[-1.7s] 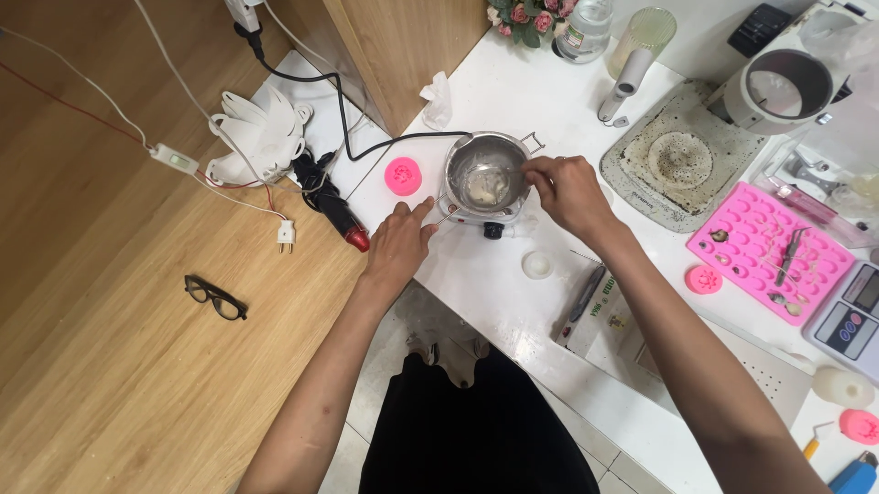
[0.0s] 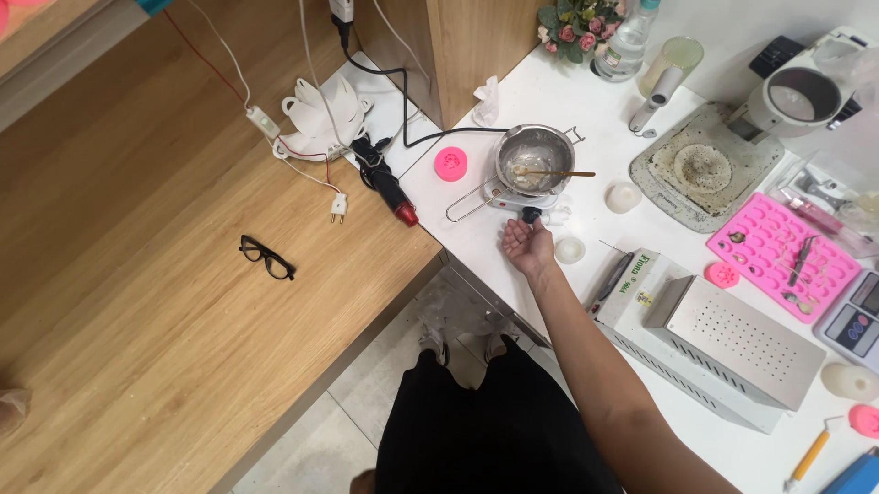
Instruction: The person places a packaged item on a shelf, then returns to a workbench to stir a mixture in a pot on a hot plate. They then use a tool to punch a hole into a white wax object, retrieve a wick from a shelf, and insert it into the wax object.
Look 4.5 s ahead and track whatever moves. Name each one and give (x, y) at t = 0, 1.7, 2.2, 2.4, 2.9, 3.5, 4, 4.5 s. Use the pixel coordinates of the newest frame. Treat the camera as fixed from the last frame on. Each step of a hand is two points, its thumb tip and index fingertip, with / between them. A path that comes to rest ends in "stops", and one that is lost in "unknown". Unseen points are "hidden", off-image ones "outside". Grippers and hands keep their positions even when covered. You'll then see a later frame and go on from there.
round translucent white silicone mold: hidden outside outside outside (690, 459) (371, 313) (405, 328) (426, 315)
right hand: (537, 217)/(519, 220) (790, 480)/(774, 464) outside unknown

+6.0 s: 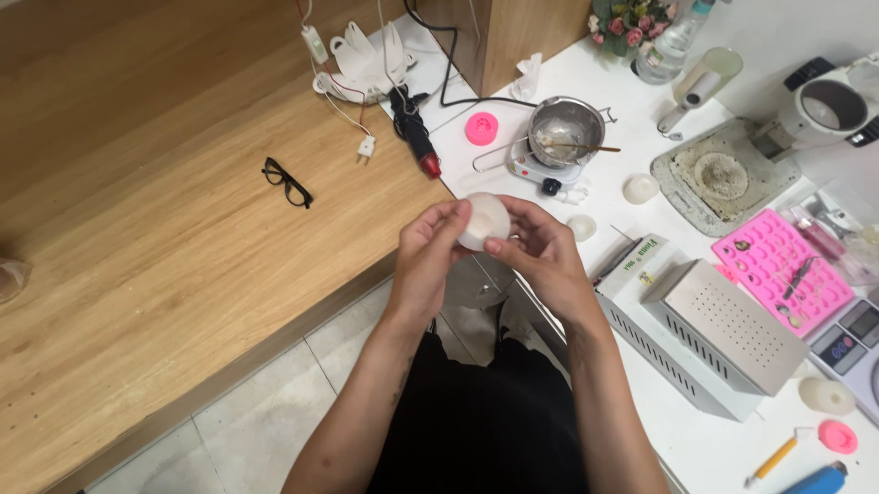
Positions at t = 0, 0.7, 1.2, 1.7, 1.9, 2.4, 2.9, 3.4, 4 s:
round translucent white silicone mold: (482, 221) (503, 240) (494, 237) (513, 240) (531, 239) (562, 243) (559, 241) (672, 274) (726, 442)
left hand: (459, 206)/(476, 206) (500, 252)/(489, 213) (488, 244)/(484, 207) (492, 228)/(498, 218) (514, 241)/(511, 219) (526, 234)/(529, 223) (539, 235)/(543, 226) (553, 261)/(559, 246) (477, 271)/(480, 271)
right hand: (488, 247)/(492, 204) (525, 220)/(515, 206) (517, 225)/(519, 204) (516, 261)/(530, 213) (537, 258)/(546, 218) (564, 262)/(571, 226) (563, 253)/(560, 223) (677, 295)/(688, 269) (743, 456)/(753, 452)

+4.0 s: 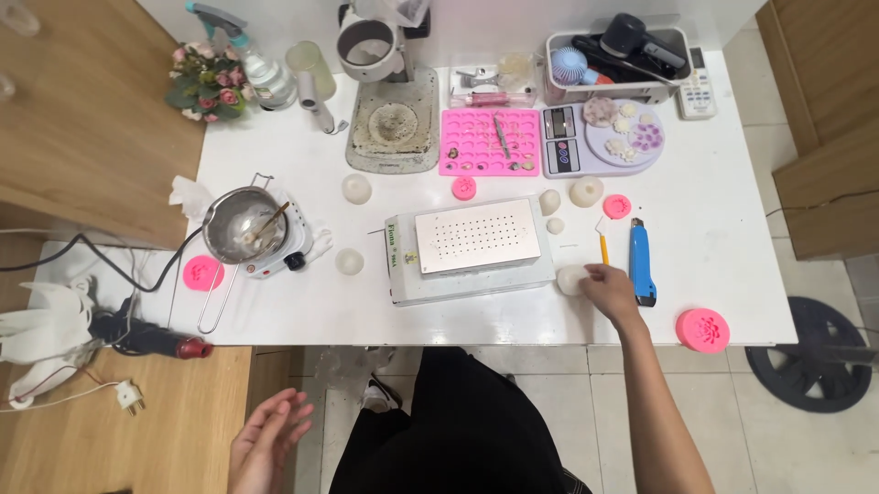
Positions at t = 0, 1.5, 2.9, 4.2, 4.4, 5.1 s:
small white wax piece: (555, 225) (461, 236) hidden (455, 238) stops
wooden-handled awl: hidden hidden hidden (495, 230) (519, 211) (509, 202)
left hand: (283, 404)/(294, 392) (317, 401)/(331, 394) (294, 427)/(300, 420) (468, 258)/(443, 217) (467, 256)/(449, 226) (465, 252)/(452, 227)
right hand: (588, 278)/(592, 265) (465, 252)/(459, 223) (380, 218)/(381, 209) (499, 240)/(495, 222) (513, 224)/(502, 210) (506, 198)/(505, 200)

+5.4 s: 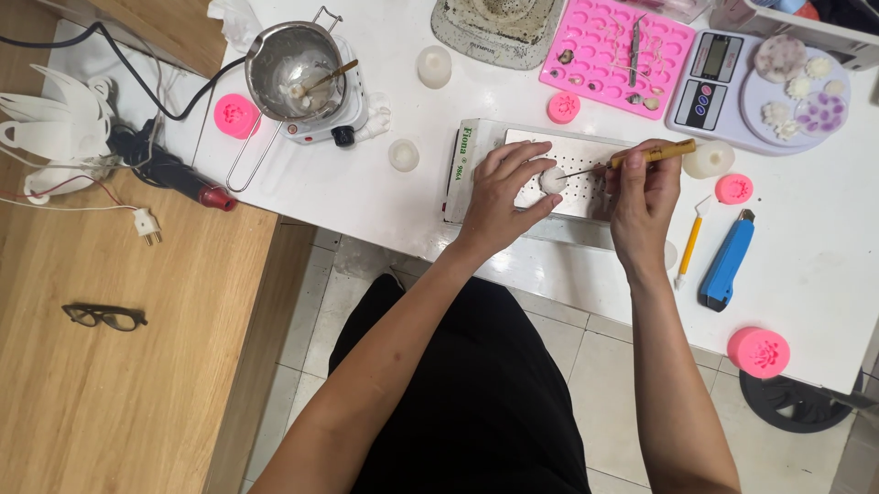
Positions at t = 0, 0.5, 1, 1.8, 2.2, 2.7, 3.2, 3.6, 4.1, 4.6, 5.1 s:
wooden-handled awl: (640, 158) (614, 163) (594, 162) (574, 165) (577, 158) (571, 162) (615, 149) (623, 149) (622, 150) (614, 151) (613, 145)
left hand: (558, 200)/(554, 166) (558, 202)/(554, 168) (559, 207)/(553, 157) (559, 209)/(551, 157) (557, 210)/(551, 157) (553, 210)/(548, 160) (558, 212)/(550, 156) (554, 211)/(545, 143) (560, 200)/(549, 162) (558, 202)/(550, 165) (555, 210)/(544, 145)
right hand: (638, 152)/(636, 153) (596, 160)/(607, 154) (570, 167)/(580, 163) (550, 174)/(563, 167) (553, 166)/(564, 159) (550, 171)/(562, 162) (587, 156)/(592, 154) (620, 139)/(610, 148) (621, 141)/(608, 153) (611, 145)/(600, 155) (602, 140)/(600, 145)

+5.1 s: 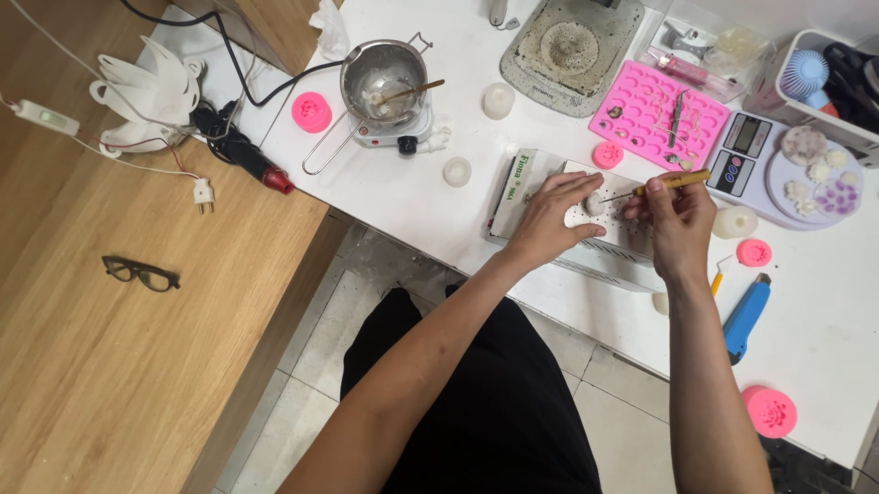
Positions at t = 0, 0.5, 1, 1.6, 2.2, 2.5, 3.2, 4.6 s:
small white wax piece: (595, 203) (592, 207) (592, 206) (590, 207) (588, 208) (588, 206) (589, 204) (475, 240)
wooden-handled awl: (665, 185) (632, 183) (652, 173) (640, 179) (625, 196) (621, 189) (624, 186) (705, 284)
left hand: (603, 236)/(602, 176) (602, 231)/(601, 180) (599, 232)/(604, 181) (597, 232)/(602, 183) (600, 225)/(601, 184) (601, 225)/(602, 184) (601, 222)/(601, 190) (488, 254)/(481, 224)
right hand: (656, 179)/(653, 184) (616, 186)/(629, 183) (636, 173)/(642, 178) (623, 180)/(632, 182) (610, 200)/(620, 195) (606, 194)/(617, 191) (606, 189)/(619, 184) (694, 287)/(702, 268)

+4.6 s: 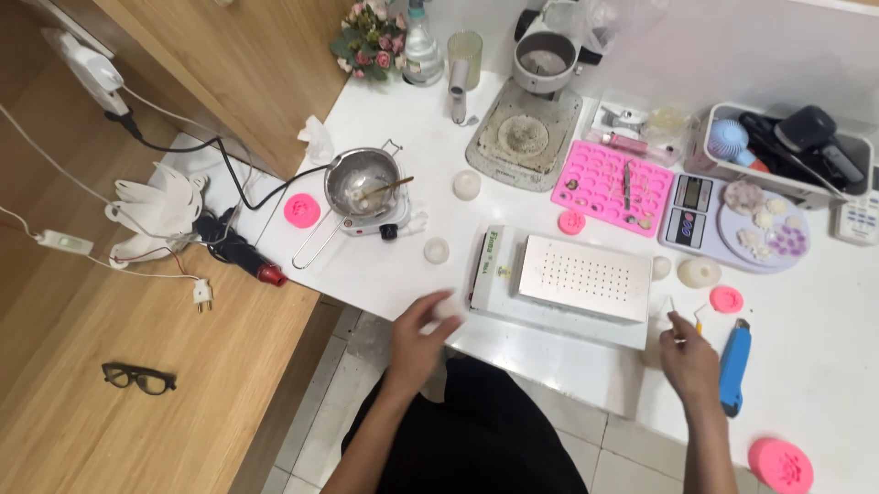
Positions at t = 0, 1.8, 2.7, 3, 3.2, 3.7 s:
small white wax piece: (446, 309) (265, 239) (494, 204) (503, 209) (517, 206) (528, 201)
wooden-handled awl: (677, 327) hidden (664, 291) stops
left hand: (459, 321)/(451, 293) (279, 248)/(264, 227) (507, 216)/(496, 189) (515, 221)/(507, 195) (527, 221)/(521, 193) (530, 215)/(526, 192)
right hand: (669, 331)/(673, 311) (683, 164)/(680, 151) (626, 192)/(632, 191) (633, 195)/(637, 190) (629, 197)/(633, 190) (643, 190)/(639, 190)

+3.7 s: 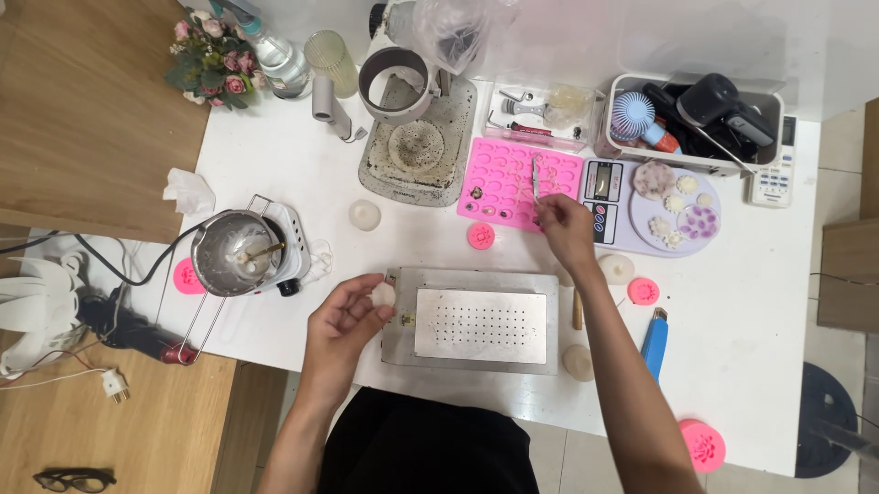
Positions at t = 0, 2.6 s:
small white wax piece: (383, 295) outside
left hand: (385, 314)/(382, 281) outside
right hand: (538, 210)/(536, 208) outside

